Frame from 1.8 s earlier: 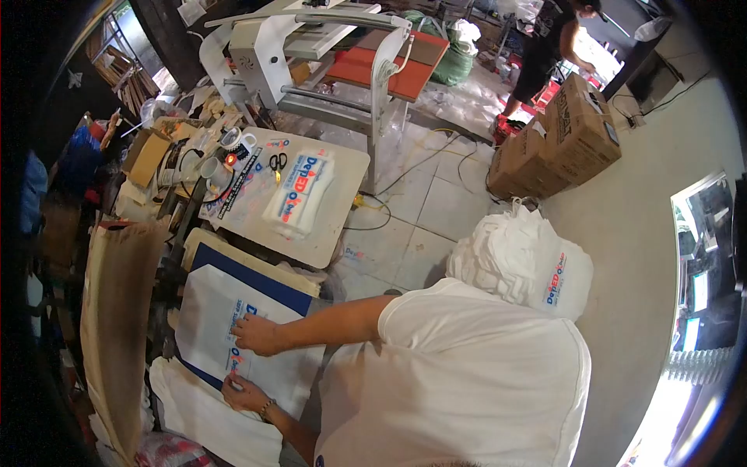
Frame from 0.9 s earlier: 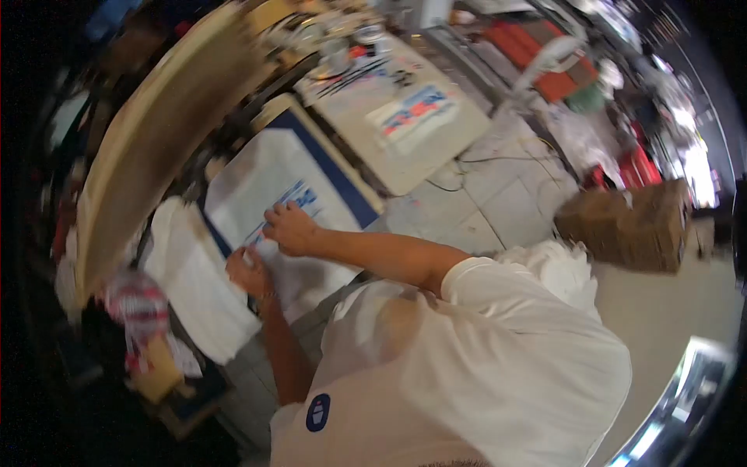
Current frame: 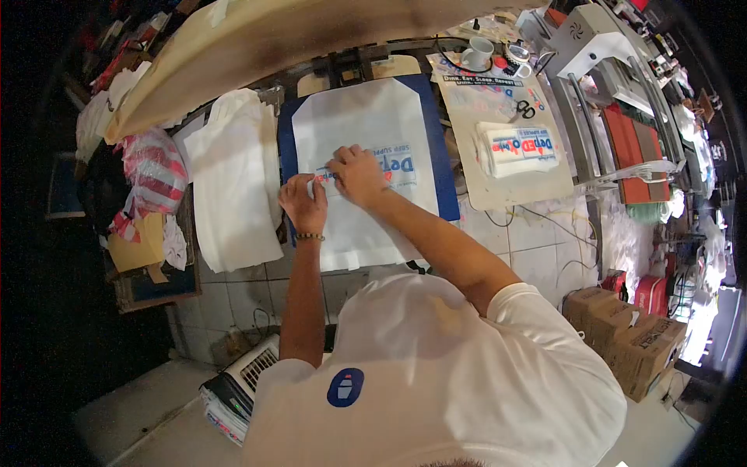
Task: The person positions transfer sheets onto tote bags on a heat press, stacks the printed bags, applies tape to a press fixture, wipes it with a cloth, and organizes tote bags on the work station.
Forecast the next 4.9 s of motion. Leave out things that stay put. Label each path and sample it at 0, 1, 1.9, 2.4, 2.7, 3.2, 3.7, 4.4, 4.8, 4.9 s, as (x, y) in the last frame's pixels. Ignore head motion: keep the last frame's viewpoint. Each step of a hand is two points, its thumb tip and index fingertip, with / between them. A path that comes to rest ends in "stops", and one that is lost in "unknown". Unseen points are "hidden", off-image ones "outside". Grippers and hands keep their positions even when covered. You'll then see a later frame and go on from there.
white tote bag: (364, 175) (364, 175) (364, 175) (364, 175) (363, 174) (409, 172) (550, 308) (536, 392) (527, 399) (541, 407)
clear logo transfer sheet: (368, 170) (364, 169) (372, 168) (383, 176) hidden hidden hidden hidden hidden hidden
left hand: (315, 179)/(311, 174) (318, 180)/(311, 173) (333, 164)/(329, 163) (387, 207)/(386, 206) (372, 302)/(371, 299) (333, 266)/(330, 263) (352, 253)/(349, 252) (348, 265)/(346, 265) (372, 281)/(365, 281) (392, 297)/(379, 299)
right hand: (340, 174)/(335, 165) (441, 167)/(442, 158) (430, 185)/(433, 168) (433, 186)/(434, 171) (437, 175)/(441, 164) (464, 182)/(471, 178) (558, 338)/(558, 336) (515, 410)/(508, 418) (521, 401)/(520, 421) (560, 390)/(563, 407)

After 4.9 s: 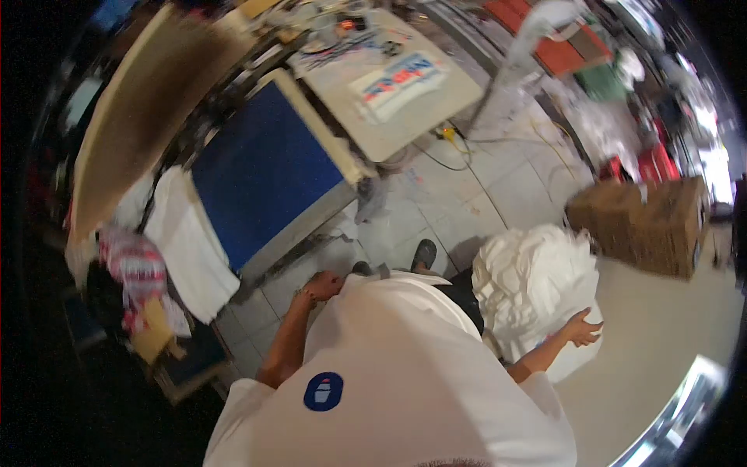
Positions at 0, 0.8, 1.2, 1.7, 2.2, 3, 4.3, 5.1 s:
white tote bag: (189, 248) (199, 245) (196, 248) (175, 280) (237, 326) (280, 212) (262, 186) (263, 185)
clear logo transfer sheet: (399, 82) (399, 82) (399, 82) (399, 82) (394, 81) (394, 86) (204, 188) (199, 190)
left hand: (344, 280)/(336, 287) (181, 265)/(169, 273) (170, 275)/(168, 281) (160, 321)/(163, 320) (196, 354)/(191, 348) (232, 216)/(233, 222) (218, 193)/(212, 194) (214, 191)/(211, 192)
right hand: (589, 305)/(601, 322) (375, 130)/(371, 108) (383, 126)/(377, 92) (390, 119)/(382, 94) (385, 110)/(386, 107) (394, 82)/(398, 70) (235, 213)/(229, 187) (247, 200)/(245, 167)

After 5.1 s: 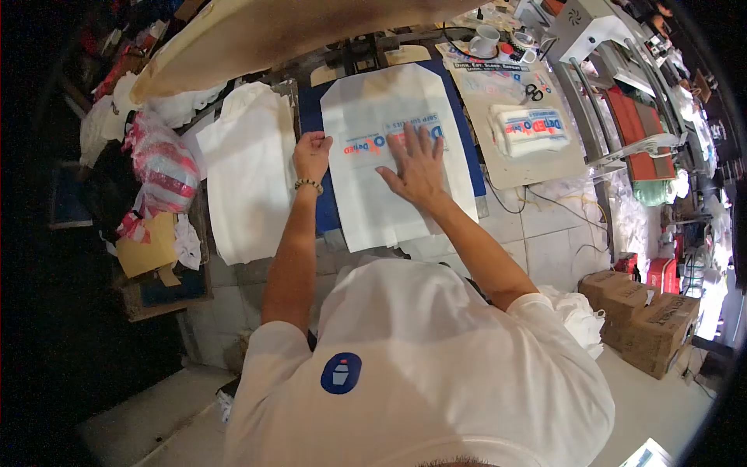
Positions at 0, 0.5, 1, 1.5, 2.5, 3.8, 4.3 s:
clear logo transfer sheet: (392, 138) (425, 138) (494, 166) hidden hidden hidden hidden
tan-covered heat press upper platen: (286, 33) (286, 33) (330, 4) (400, 142) (437, 117) (442, 131) (444, 131)
left hand: (330, 134)/(323, 132) (413, 274)/(422, 150) (435, 324)/(429, 281) (455, 248)/(434, 240) (499, 279)/(515, 268) (488, 272)/(497, 260) (488, 274)/(496, 264)
right hand: (383, 166)/(395, 132) (388, 165)/(401, 134) (407, 269)/(412, 262) (479, 295)/(481, 293) (375, 273)/(402, 265) (381, 266)/(405, 273) (383, 271)/(405, 277)

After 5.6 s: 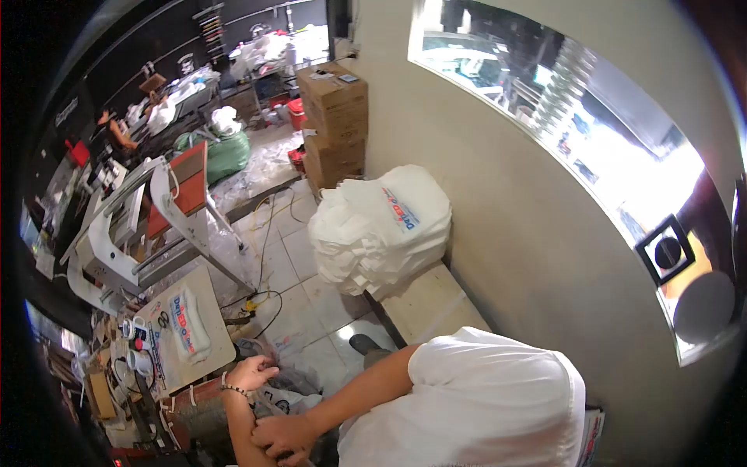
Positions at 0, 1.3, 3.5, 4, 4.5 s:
tan-covered heat press upper platen: (204, 420) (215, 434) hidden hidden outside
left hand: (276, 369)/(269, 361) (204, 461)/outside unknown

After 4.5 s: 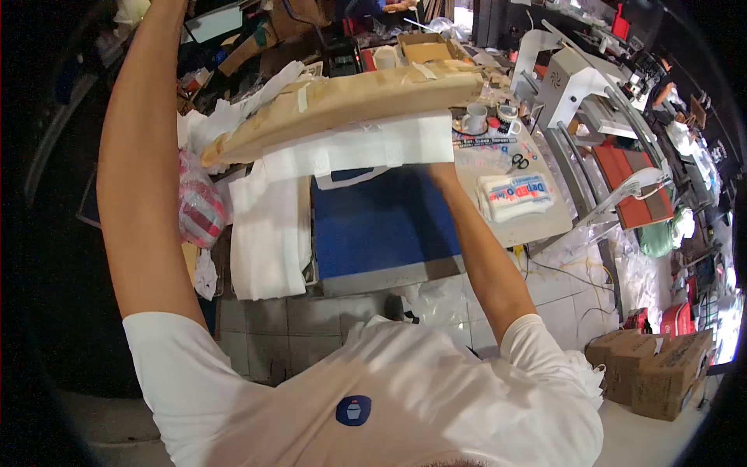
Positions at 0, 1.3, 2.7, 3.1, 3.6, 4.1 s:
white tote bag: (360, 146) (363, 128) (357, 215) (363, 274) (367, 253) (227, 194)
clear logo transfer sheet: hidden hidden hidden (347, 242) (378, 272) (207, 197)
left hand: outside (307, 143)/(291, 135) (315, 239)/(312, 224) (312, 312)/(306, 294) (391, 300)/(363, 259) (206, 227)/(195, 210)
right hand: (419, 134)/(429, 122) (419, 124)/(424, 113) (415, 275)/(408, 260) (429, 258)/(426, 251) (387, 278)/(384, 273) (277, 246)/(270, 250)

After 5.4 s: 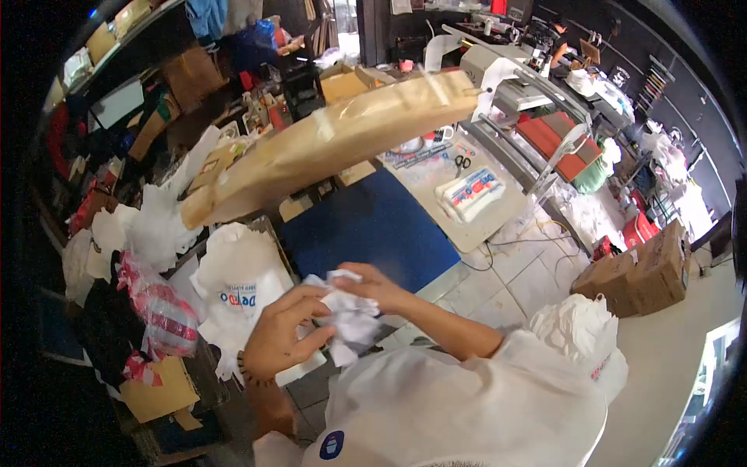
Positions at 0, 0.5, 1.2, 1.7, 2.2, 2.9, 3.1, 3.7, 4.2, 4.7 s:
tan-covered heat press upper platen: (333, 140) (333, 140) (327, 150) (325, 141) (322, 133) (326, 152) (329, 156) (332, 162) (334, 170) (344, 180)
crumpled white cloth: (348, 315) (388, 279) stops
strip of white tape: (323, 124) (323, 124) (322, 124) (315, 110) (310, 101) (312, 120) (313, 120) (314, 121) (313, 135) (313, 138)
left hand: (327, 326)/(324, 312) (312, 75)/(306, 80) (315, 109)/(319, 106) (305, 95)/(302, 92) (297, 87)/(295, 81) (302, 112)/(303, 108) (305, 110)/(304, 109) (305, 113)/(302, 109) (301, 127)/(294, 122) (286, 106)/(287, 110)
right hand: (336, 278)/(331, 276) (466, 227)/(462, 225) (428, 66)/(401, 55) (428, 49)/(405, 38) (402, 59)/(378, 51) (398, 64)/(380, 69) (407, 72)/(378, 69) (403, 79)/(392, 67) (404, 86)/(392, 77) (405, 88)/(399, 87)

